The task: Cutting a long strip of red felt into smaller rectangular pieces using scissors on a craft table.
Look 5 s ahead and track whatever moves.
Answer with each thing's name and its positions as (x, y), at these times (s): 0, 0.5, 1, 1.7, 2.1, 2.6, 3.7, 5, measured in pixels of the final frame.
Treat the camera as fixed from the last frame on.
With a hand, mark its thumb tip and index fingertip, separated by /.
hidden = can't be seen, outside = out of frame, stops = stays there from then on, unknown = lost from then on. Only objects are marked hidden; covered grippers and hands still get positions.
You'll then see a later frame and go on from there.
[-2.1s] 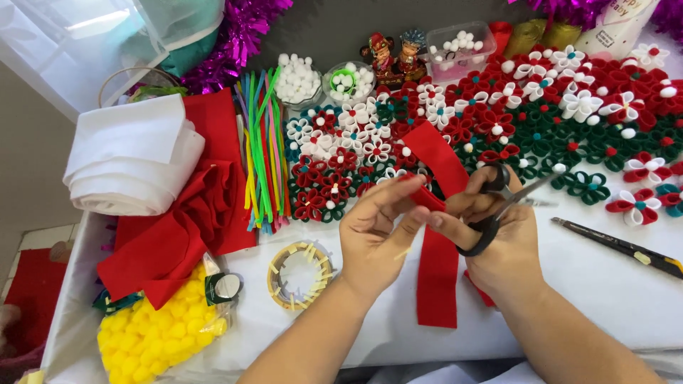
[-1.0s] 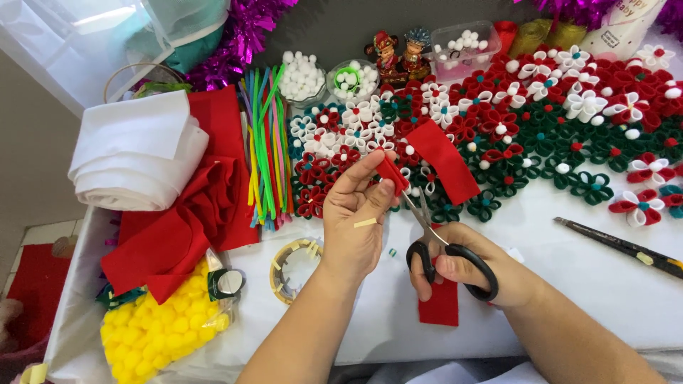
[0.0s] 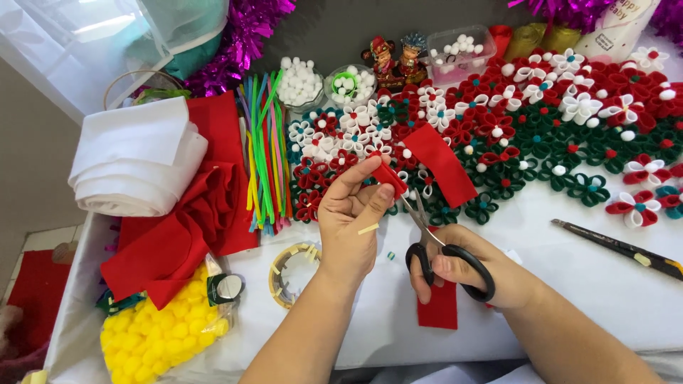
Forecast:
black-handled scissors: (427, 233) (434, 229) (430, 235) (436, 235) (434, 238) (441, 236) (515, 206) (432, 233)
small folded red felt piece: (388, 177) (402, 188) (401, 192) (412, 203) (411, 205) (423, 212) (438, 213) (484, 272)
left hand: (389, 187)/(377, 158) (402, 201)/(390, 169) (404, 208)/(393, 174) (416, 224)/(406, 189) (418, 224)/(408, 193) (434, 233)/(426, 202) (436, 231)/(431, 189) (372, 178)/(369, 165)
right hand: (431, 274)/(429, 287) (419, 268)/(428, 284) (410, 266)/(427, 284) (428, 279)/(437, 285) (426, 284)/(440, 287) (430, 279)/(447, 285) (445, 223)/(473, 189) (454, 255)/(456, 217)

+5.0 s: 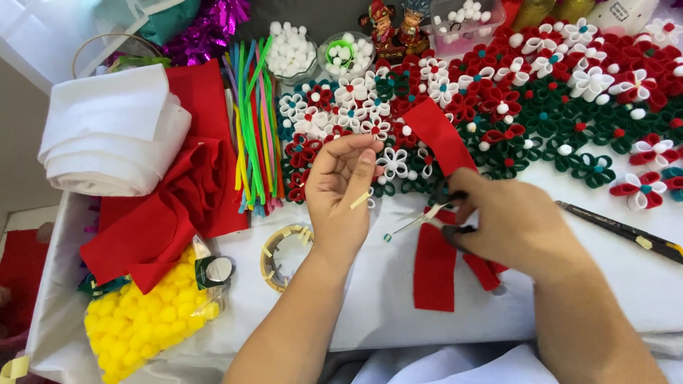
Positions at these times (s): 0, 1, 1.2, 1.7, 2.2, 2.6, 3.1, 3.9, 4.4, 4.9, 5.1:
black-handled scissors: (432, 214) (554, 161) (545, 179) (478, 198) (537, 153) (527, 153) (533, 148) (527, 149) (549, 151) (551, 150) (532, 152)
long red felt strip: (435, 265) (432, 166) (426, 183) (416, 195) (429, 182) (432, 185) (440, 180) (440, 175) (445, 183) (445, 181) (435, 176)
left hand: (372, 155)/(369, 141) (423, 180)/(433, 164) (427, 187)/(441, 183) (420, 185)/(428, 156) (429, 189)/(411, 161) (425, 185)/(423, 171) (413, 175)/(401, 143) (428, 198)/(424, 171) (430, 197)/(436, 171) (439, 206)/(445, 175) (423, 191)/(430, 162)
right hand: (454, 237)/(457, 198) (470, 181)/(524, 140) (456, 184)/(514, 156) (445, 206)/(460, 183) (463, 177)/(500, 146) (456, 177)/(490, 151) (461, 172)/(495, 152) (453, 186)/(474, 173) (470, 168)/(514, 147) (469, 167)/(516, 142) (455, 181)/(502, 143)

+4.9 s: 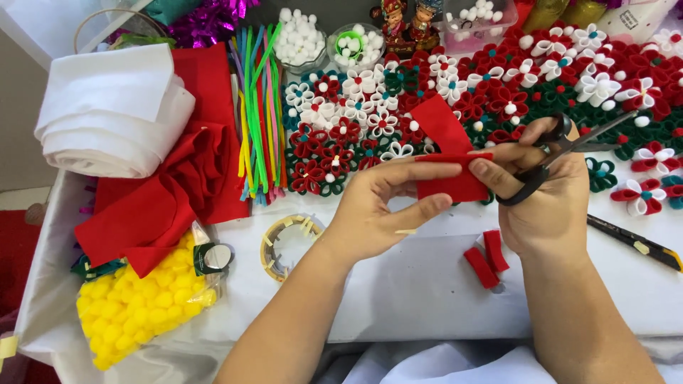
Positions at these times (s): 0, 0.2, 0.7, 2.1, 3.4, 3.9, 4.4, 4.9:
black-handled scissors: (561, 150) (542, 152) (549, 151) (461, 201) (477, 201) (500, 193) (557, 170) (570, 180)
long red felt strip: (452, 178) (442, 172) (444, 172) (418, 144) (434, 166) (430, 163) (437, 158) (402, 130)
left hand: (449, 201)/(456, 171) (433, 185)/(441, 157) (435, 189)/(441, 158) (405, 160)/(396, 125) (421, 182)/(415, 149) (416, 177)/(413, 146) (420, 171)/(422, 148) (393, 150)/(387, 123)
right hand: (478, 164)/(526, 141) (463, 178)/(513, 142) (468, 175)/(513, 142) (495, 230)/(420, 264) (502, 234)/(452, 269) (511, 222)/(466, 254) (462, 182)/(536, 140) (477, 210)/(517, 171)

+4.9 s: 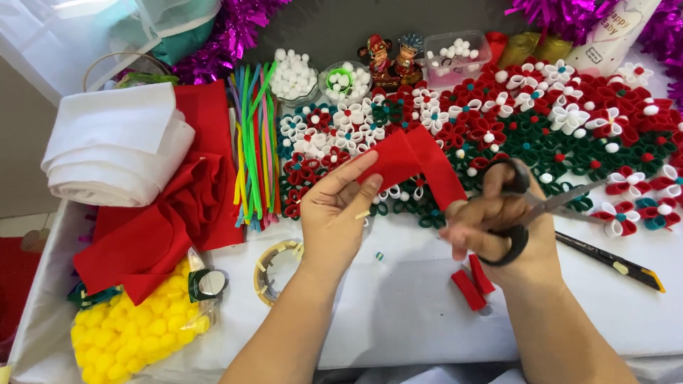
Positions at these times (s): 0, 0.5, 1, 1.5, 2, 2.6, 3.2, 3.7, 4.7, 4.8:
black-handled scissors: (537, 209) (507, 217) (528, 185) (521, 186) (513, 185) (509, 183) (561, 174) (504, 189) (486, 218) (477, 223)
long red felt strip: (387, 162) (386, 160) (428, 194) (428, 195) (427, 199) (424, 206) (463, 184) (421, 219) (425, 206) (418, 207)
left hand: (379, 181)/(373, 156) (378, 179)/(373, 155) (415, 206)/(416, 180) (413, 202)/(393, 154) (409, 200)/(395, 164) (408, 199)/(398, 177) (441, 246)/(432, 203) (414, 210)/(416, 202) (405, 195)/(422, 188) (397, 201)/(422, 186)
right hand: (456, 236)/(492, 200) (441, 232)/(482, 203) (452, 201)/(496, 175) (454, 194)/(500, 173) (448, 196)/(494, 175) (444, 198)/(489, 174) (495, 178)/(534, 165) (437, 214)/(479, 183) (436, 216)/(482, 200) (434, 225)/(470, 204)

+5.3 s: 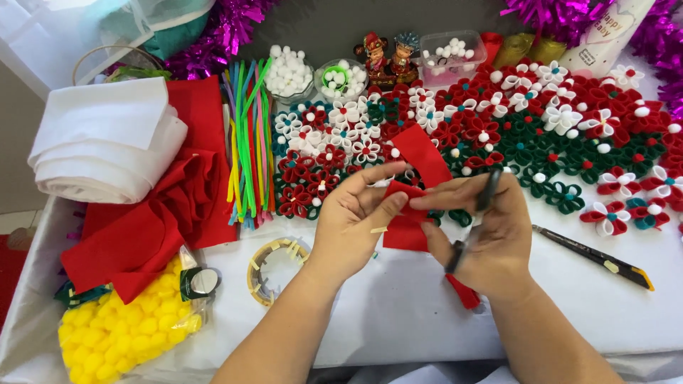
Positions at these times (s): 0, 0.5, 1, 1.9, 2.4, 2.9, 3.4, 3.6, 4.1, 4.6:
black-handled scissors: (476, 219) (476, 189) (486, 189) (468, 194) (475, 194) (482, 188) (498, 185) (508, 186) (486, 192) (433, 232)
long red felt strip: (407, 201) (406, 202) (412, 197) (421, 203) (419, 206) (428, 201) (429, 207) (429, 213) (418, 200) (382, 171)
left hand: (404, 196)/(407, 167) (405, 204)/(369, 174) (412, 206)/(392, 206) (408, 203)/(421, 193) (416, 220)/(422, 194) (422, 214)/(427, 207) (420, 216)/(429, 203) (421, 220)/(429, 203) (414, 218)/(414, 190) (376, 189)/(363, 156)
right hand: (420, 226)/(461, 200) (422, 214)/(453, 183) (426, 212)/(462, 183) (414, 213)/(449, 185) (417, 220)/(451, 188) (426, 217)/(461, 189) (438, 208)/(474, 179) (444, 204)/(482, 179) (427, 212)/(466, 181) (435, 283)/(386, 267)

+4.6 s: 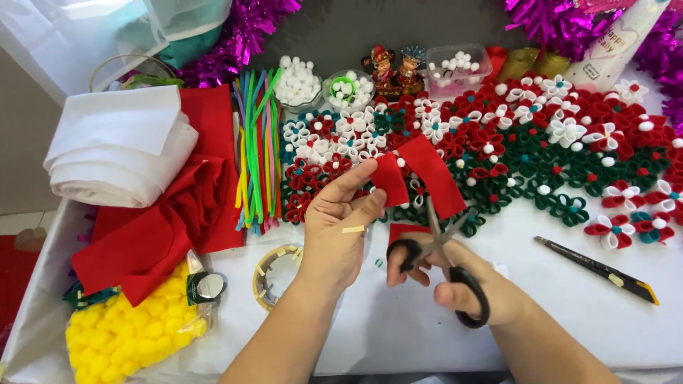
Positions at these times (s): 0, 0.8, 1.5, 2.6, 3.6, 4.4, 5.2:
black-handled scissors: (440, 241) (428, 244) (430, 242) (434, 231) (509, 220) (495, 206) (424, 233)
long red felt strip: (390, 180) (397, 185) (405, 193) (414, 204) (427, 220) (415, 206) (396, 181)
left hand: (383, 197)/(371, 165) (389, 205)/(379, 168) (399, 208)/(395, 174) (411, 214)/(405, 177) (424, 227)/(404, 182) (413, 210)/(395, 215) (392, 204)/(381, 176)
right hand: (442, 291)/(393, 274) (427, 287)/(398, 290) (430, 280)/(398, 284) (420, 261)/(420, 285) (444, 212)/(496, 190) (435, 221)/(474, 198) (393, 267)/(409, 262)

